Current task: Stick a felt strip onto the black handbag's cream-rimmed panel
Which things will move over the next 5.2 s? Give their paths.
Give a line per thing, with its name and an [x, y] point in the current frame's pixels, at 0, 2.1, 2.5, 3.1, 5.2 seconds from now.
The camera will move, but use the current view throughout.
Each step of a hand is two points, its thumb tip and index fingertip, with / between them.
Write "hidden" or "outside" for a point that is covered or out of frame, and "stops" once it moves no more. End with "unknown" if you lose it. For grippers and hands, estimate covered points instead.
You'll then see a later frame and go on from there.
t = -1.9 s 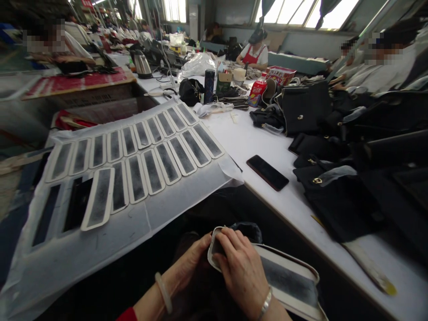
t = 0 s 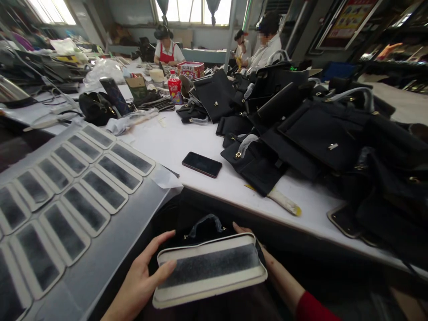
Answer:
black handbag with cream-rimmed panel: [210, 266] [225, 262] [209, 270] [213, 267] [194, 279]
left hand: [173, 258]/[175, 235] [230, 253]/[245, 239] [231, 259]/[246, 244] [207, 255]/[217, 253] unknown

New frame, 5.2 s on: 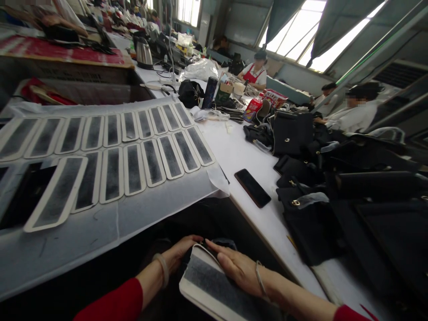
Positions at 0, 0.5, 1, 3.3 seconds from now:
black handbag with cream-rimmed panel: [224, 290] [225, 291] [236, 295] [228, 284]
right hand: [217, 253]/[208, 241] [205, 242]/[191, 243] [214, 251]/[204, 237] outside

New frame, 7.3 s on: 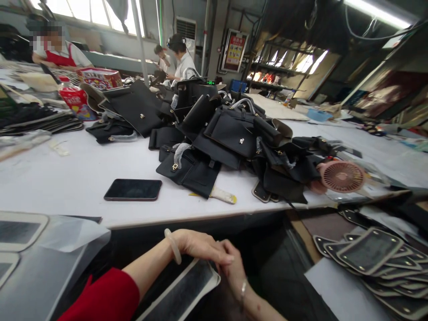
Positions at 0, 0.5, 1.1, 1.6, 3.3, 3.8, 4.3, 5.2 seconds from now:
black handbag with cream-rimmed panel: [178, 296] [166, 313] [171, 305] [174, 302] outside [173, 304] [175, 305] [181, 296]
yellow notched scraper with pale handle: [217, 193] [222, 198] [238, 294] [232, 296] [244, 300] [200, 240] [206, 242] [210, 240]
left hand: [236, 262]/[226, 282] [213, 299]/[230, 266] [215, 282]/[228, 245] [213, 278]/[226, 240] [200, 256]/[207, 251] [201, 248]/[209, 259] [201, 249]/[207, 262] [198, 249]/[194, 228]
right hand: [218, 234]/[216, 246] [226, 204]/[224, 199] [231, 286]/[233, 299] [223, 283]/[226, 300] [234, 287]/outside [193, 242]/[187, 266] [202, 251]/[205, 254] [195, 233]/[207, 228]

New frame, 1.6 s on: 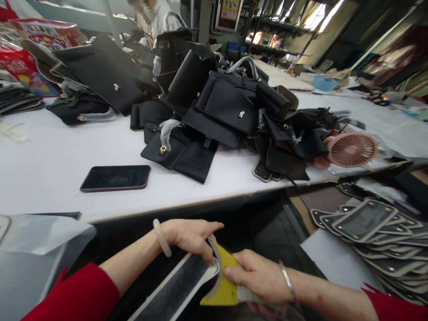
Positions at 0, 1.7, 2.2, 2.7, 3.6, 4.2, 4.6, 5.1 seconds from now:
black handbag with cream-rimmed panel: [171, 296] outside [170, 297] [173, 294] [177, 292] [179, 290] [179, 297] [172, 312]
yellow notched scraper with pale handle: [233, 284] [249, 297] [197, 225] [204, 225] [209, 228] [209, 231] [212, 236] [216, 246]
left hand: [212, 270]/[225, 225] [196, 252]/[205, 241] [197, 243]/[208, 250] [197, 243]/[205, 252] [194, 240]/[190, 216] [196, 242]/[198, 229] [197, 244]/[201, 233] [198, 248]/[203, 237]
right hand: [223, 274]/[226, 287] [236, 284]/[227, 314] [190, 227]/[185, 251] [200, 235]/[204, 237] [191, 223]/[204, 215] [190, 227]/[202, 220] [192, 228]/[204, 222] [194, 234]/[209, 231]

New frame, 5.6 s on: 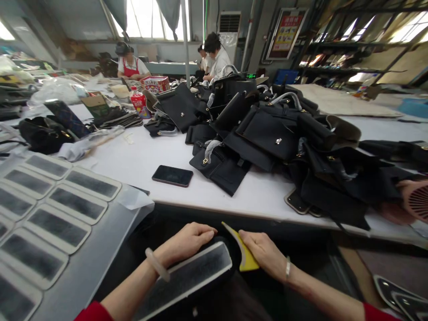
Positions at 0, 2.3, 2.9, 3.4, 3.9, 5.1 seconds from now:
black handbag with cream-rimmed panel: [184, 279] hidden hidden [145, 300] [151, 298] hidden
yellow notched scraper with pale handle: [246, 252] [126, 275] [125, 281] [124, 281] [127, 282] [140, 276]
right hand: [236, 231]/[245, 253] [99, 311]/[122, 274] [96, 318]/[121, 280] [94, 318]/[119, 282] [95, 317]/[120, 280] [113, 301]/[140, 285]

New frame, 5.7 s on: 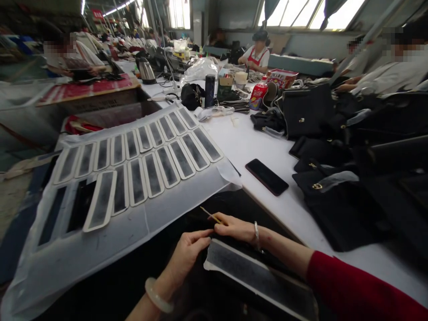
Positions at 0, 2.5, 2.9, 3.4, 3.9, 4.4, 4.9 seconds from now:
black handbag with cream-rimmed panel: [259, 278] [256, 275] [264, 275] [267, 275] [270, 281] [260, 278] [254, 273]
yellow notched scraper with pale handle: [217, 219] [223, 288] [231, 289] [244, 279] [254, 301] outside [421, 280]
left hand: [213, 238]/[219, 232] [197, 218]/[206, 218] [221, 225]/[233, 236] [225, 224]/[233, 235] [225, 222]/[230, 228] [208, 260]/[208, 232] [221, 256]/[212, 232]
right hand: [211, 228]/[208, 224] [210, 270]/[188, 296] [215, 273]/[192, 305] [220, 267]/[199, 301] [227, 276]/[202, 315] [426, 293]/[423, 287] [398, 272]/[408, 271]

